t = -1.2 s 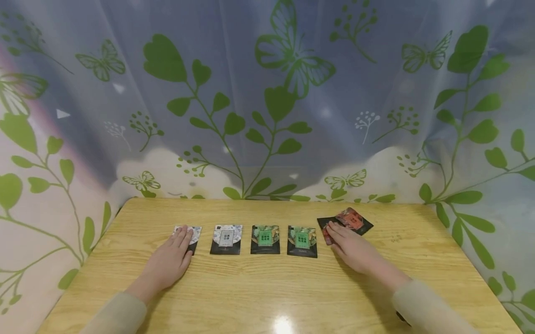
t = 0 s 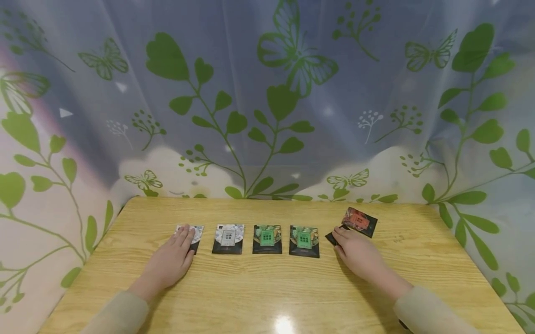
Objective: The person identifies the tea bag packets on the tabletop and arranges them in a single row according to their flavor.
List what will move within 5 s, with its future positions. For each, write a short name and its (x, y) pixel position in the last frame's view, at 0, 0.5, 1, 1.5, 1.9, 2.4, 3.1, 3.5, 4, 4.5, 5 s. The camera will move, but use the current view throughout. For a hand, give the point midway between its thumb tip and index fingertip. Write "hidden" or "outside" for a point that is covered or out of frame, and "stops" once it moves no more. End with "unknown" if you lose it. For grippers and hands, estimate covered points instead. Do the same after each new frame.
right hand: (330, 237) (341, 245) (343, 243) (338, 242) (337, 242) (339, 246) (338, 248) (335, 247) (338, 242) (352, 225) (359, 227)

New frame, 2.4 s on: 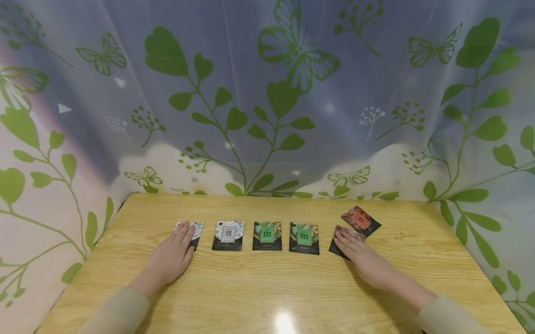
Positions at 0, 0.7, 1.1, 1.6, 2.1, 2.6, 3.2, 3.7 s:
red and black tea packet: (361, 221) (361, 221) (361, 221) (361, 221) (361, 221) (366, 224) (383, 238) (387, 243)
right hand: (339, 243) (338, 246) (336, 245) (338, 239) (352, 223) (360, 225) (375, 237) (377, 240)

